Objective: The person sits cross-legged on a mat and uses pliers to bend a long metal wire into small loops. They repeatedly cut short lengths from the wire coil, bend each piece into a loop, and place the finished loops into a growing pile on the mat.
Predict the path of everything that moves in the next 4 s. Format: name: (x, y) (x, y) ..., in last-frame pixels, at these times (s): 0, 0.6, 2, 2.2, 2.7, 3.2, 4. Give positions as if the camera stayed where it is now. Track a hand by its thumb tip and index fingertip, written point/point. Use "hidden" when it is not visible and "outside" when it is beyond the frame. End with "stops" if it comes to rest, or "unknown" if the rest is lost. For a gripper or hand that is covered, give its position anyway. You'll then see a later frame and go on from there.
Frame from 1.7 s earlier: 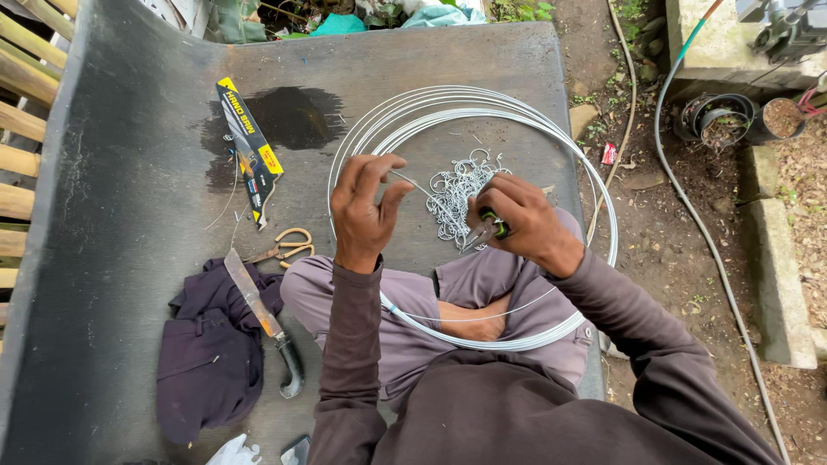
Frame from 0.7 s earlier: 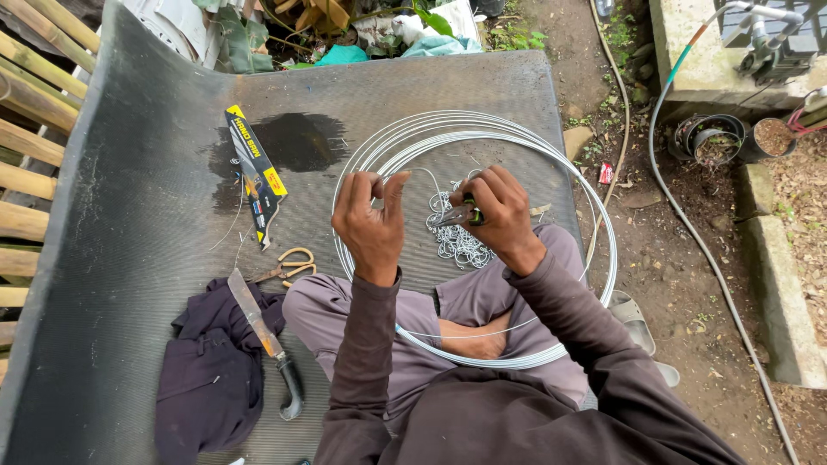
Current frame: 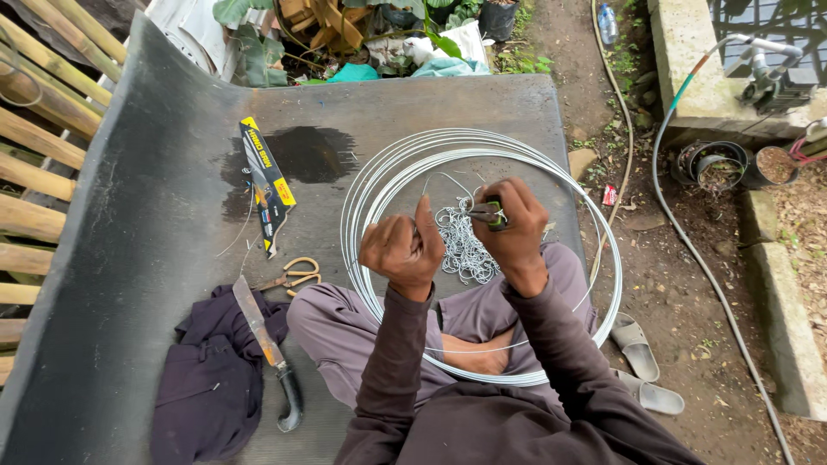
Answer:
green and black pliers: (490, 213) (475, 217) (445, 239) (441, 232) (430, 224) (421, 217) (426, 206)
large coil of silver wire: (482, 256) (478, 260) (473, 253) (474, 253) (468, 254) (464, 255) (485, 249)
left hand: (420, 196)/(412, 246) (412, 211)/(407, 239) (395, 230)/(390, 199) (390, 223)/(390, 187) (384, 218)/(384, 183) (373, 216)/(371, 178) (379, 200)/(378, 173)
right hand: (476, 194)/(487, 198) (458, 208)/(472, 208) (439, 271)/(450, 249) (433, 266)/(443, 237) (424, 234)/(436, 205) (413, 227)/(424, 190) (438, 221)/(443, 195)

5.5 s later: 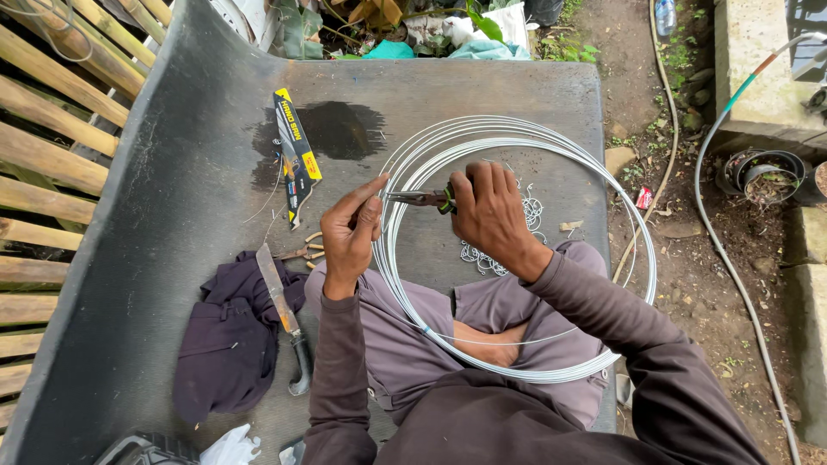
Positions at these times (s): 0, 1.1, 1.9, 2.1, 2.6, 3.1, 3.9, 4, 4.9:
green and black pliers: (433, 199) (465, 275) (537, 318) (537, 318) (537, 318) (521, 325) (469, 254) (454, 246) (262, 275)
left hand: (378, 200)/(382, 177) (384, 206)/(374, 193) (421, 218)/(421, 215) (429, 226)/(433, 221) (408, 226)/(409, 229) (305, 183)/(301, 145) (268, 212)/(301, 202) (267, 217)/(300, 206) (216, 257)/(252, 231)
right hand: (460, 195)/(456, 175) (484, 289)/(471, 264) (452, 194)/(440, 185) (458, 191)/(446, 190) (444, 193)/(419, 205) (487, 295)/(492, 284) (468, 271)/(471, 263) (450, 260)/(454, 248) (296, 252)/(278, 227)

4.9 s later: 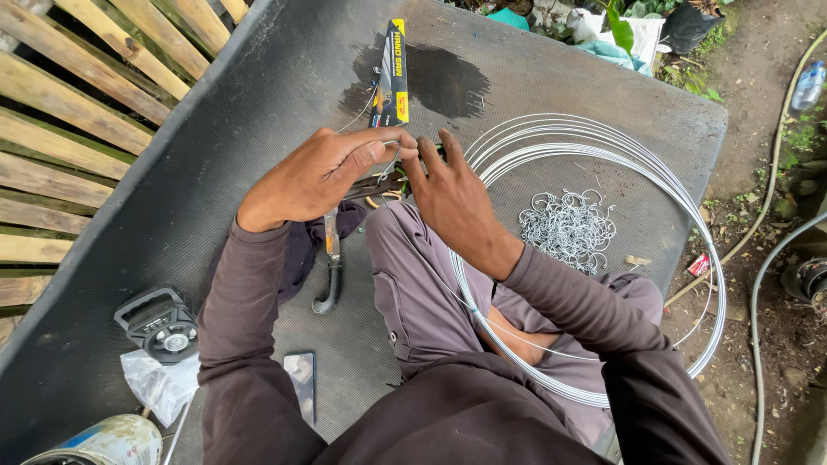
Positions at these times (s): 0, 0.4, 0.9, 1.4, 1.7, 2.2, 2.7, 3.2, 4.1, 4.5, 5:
green and black pliers: (388, 185) (390, 184) (401, 172) (515, 159) (583, 197) (580, 233) (633, 225) (633, 226) (636, 358) (615, 348) (633, 350)
short bent wire piece: hidden hidden hidden (451, 138) (555, 176) (560, 220) (590, 225) (589, 226) (593, 323) (600, 294) (631, 305)
large coil of silver wire: (585, 258) (587, 260) (591, 263) (604, 258) stops
left hand: (380, 147)/(408, 136) (382, 147)/(409, 137) (397, 136)/(419, 130) (413, 112)/(450, 106) (534, 157)/(566, 159) (573, 189)/(582, 176) (599, 217)/(610, 203) (602, 218)/(613, 205) (607, 315)/(647, 326) (612, 299)/(636, 291) (630, 311)/(659, 305)
right hand: (415, 176)/(412, 145) (415, 179)/(412, 155) (423, 157)/(425, 144) (479, 175)/(479, 180) (539, 207)/(538, 209) (564, 233)/(546, 240) (633, 246)/(656, 211) (636, 242)/(657, 214) (667, 384)/(669, 398) (641, 371)/(609, 386) (657, 379)/(622, 384)

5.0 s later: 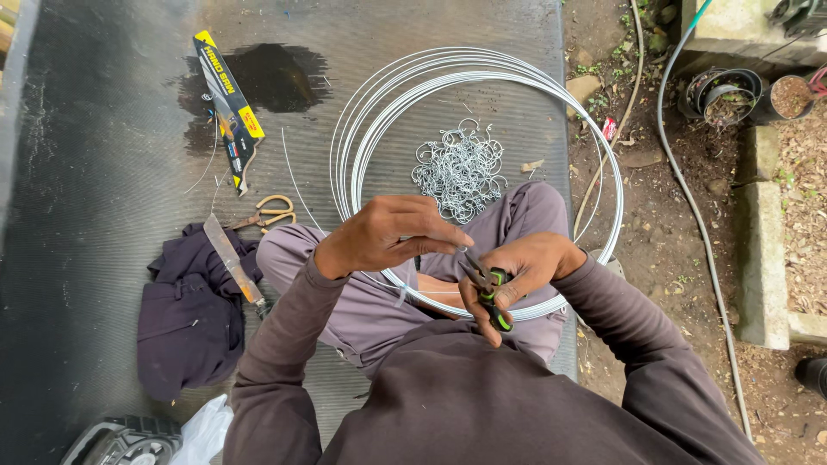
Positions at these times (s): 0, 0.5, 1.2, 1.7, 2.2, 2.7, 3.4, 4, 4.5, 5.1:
green and black pliers: (487, 283) (482, 235) (490, 233) (491, 199) (506, 228) (521, 256) stops
short bent wire piece: (455, 248) (429, 205) (449, 220) (434, 181) (417, 195) (439, 197) (410, 195) (430, 208) (427, 226) (425, 222)
left hand: (450, 258)/(466, 242) (430, 205)/(427, 197) (441, 184)/(423, 200) (432, 168)/(436, 179) (413, 186)/(429, 201) (414, 193)/(433, 205) (394, 175)/(409, 161) (404, 184)/(423, 183) (387, 180)/(433, 225) (387, 184)/(425, 234)
right hand: (503, 306)/(489, 319) (473, 259)/(476, 254) (476, 238)/(482, 223) (495, 177)/(506, 170) (502, 259)/(505, 244) (456, 202)/(444, 198) (449, 214)/(457, 199) (436, 226)/(435, 234) (437, 236)/(426, 249) (444, 238)/(435, 263)

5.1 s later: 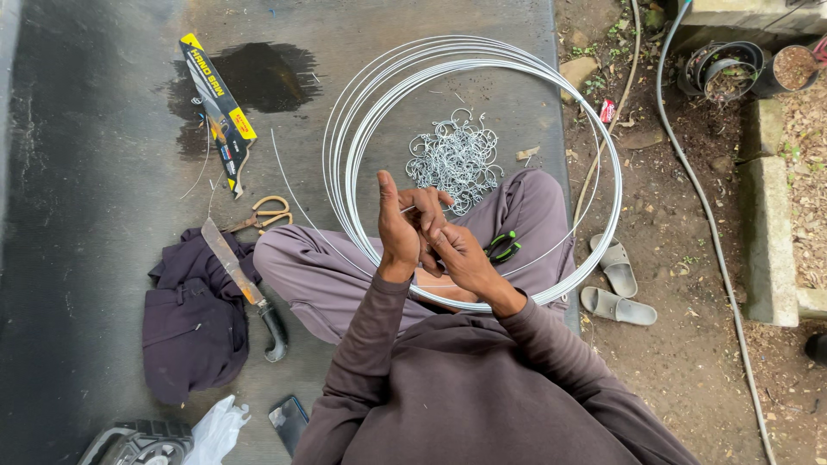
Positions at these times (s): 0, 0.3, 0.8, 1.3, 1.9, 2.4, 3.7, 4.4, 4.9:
green and black pliers: (500, 247) (500, 247) hidden hidden hidden hidden (434, 254) (460, 217) (481, 211)
short bent wire piece: (416, 214) (413, 216) (440, 175) (430, 206) (412, 213) (389, 218) (426, 230) (434, 215) (444, 215)
left hand: (374, 177)/(416, 226) (379, 183)/(411, 230) (396, 177)/(433, 144) (424, 184)/(427, 167) (406, 187)/(409, 171) (387, 195)/(390, 176) (426, 221)/(437, 211) (426, 204)/(416, 205) (431, 188)/(418, 190)
right hand: (437, 230)/(430, 255) (433, 234)/(431, 258) (466, 190)/(451, 214) (471, 247)/(467, 239) (478, 242)/(482, 235) (488, 242)/(491, 237) (460, 276)/(451, 275) (465, 220)/(471, 208) (479, 206)/(486, 196)

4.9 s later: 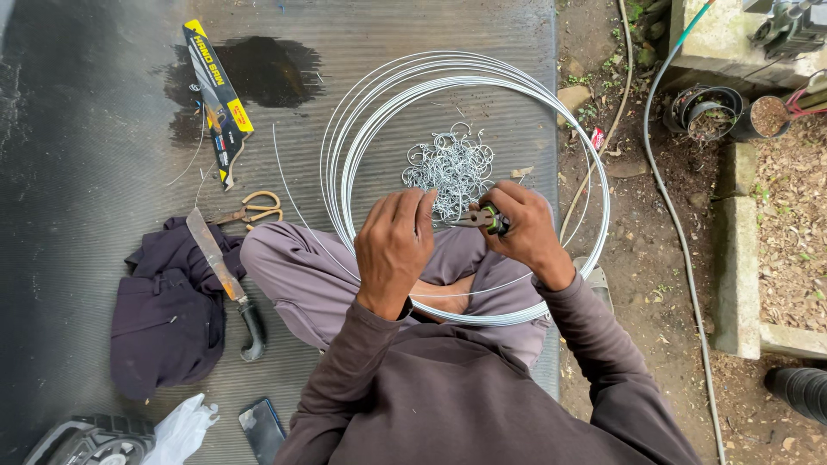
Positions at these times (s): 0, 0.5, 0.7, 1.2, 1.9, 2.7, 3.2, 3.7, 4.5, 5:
green and black pliers: (486, 220) (485, 220) (491, 224) (466, 209) (460, 198) (443, 224) (444, 209) (462, 224) (498, 238) (532, 245)
short bent wire piece: (443, 222) (440, 220) (443, 220) (423, 186) (436, 191) (387, 180) (408, 182) (429, 199) (374, 167) hidden
left hand: (434, 194)/(421, 195) (425, 188)/(419, 206) (432, 189)/(427, 211) (437, 184)/(433, 178) (430, 191)/(443, 187) (357, 172)/(386, 168) (376, 176)/(400, 166) (396, 186)/(430, 188) (377, 176)/(390, 156) (454, 199)/(409, 160)
right hand: (476, 217)/(484, 208) (486, 194)/(502, 199) (500, 193)/(515, 201) (492, 216)/(490, 203) (434, 209)/(435, 206) (430, 223)/(439, 211) (442, 215)/(448, 193) (459, 216)/(464, 203) (491, 239)/(498, 238) (531, 246)/(539, 237)

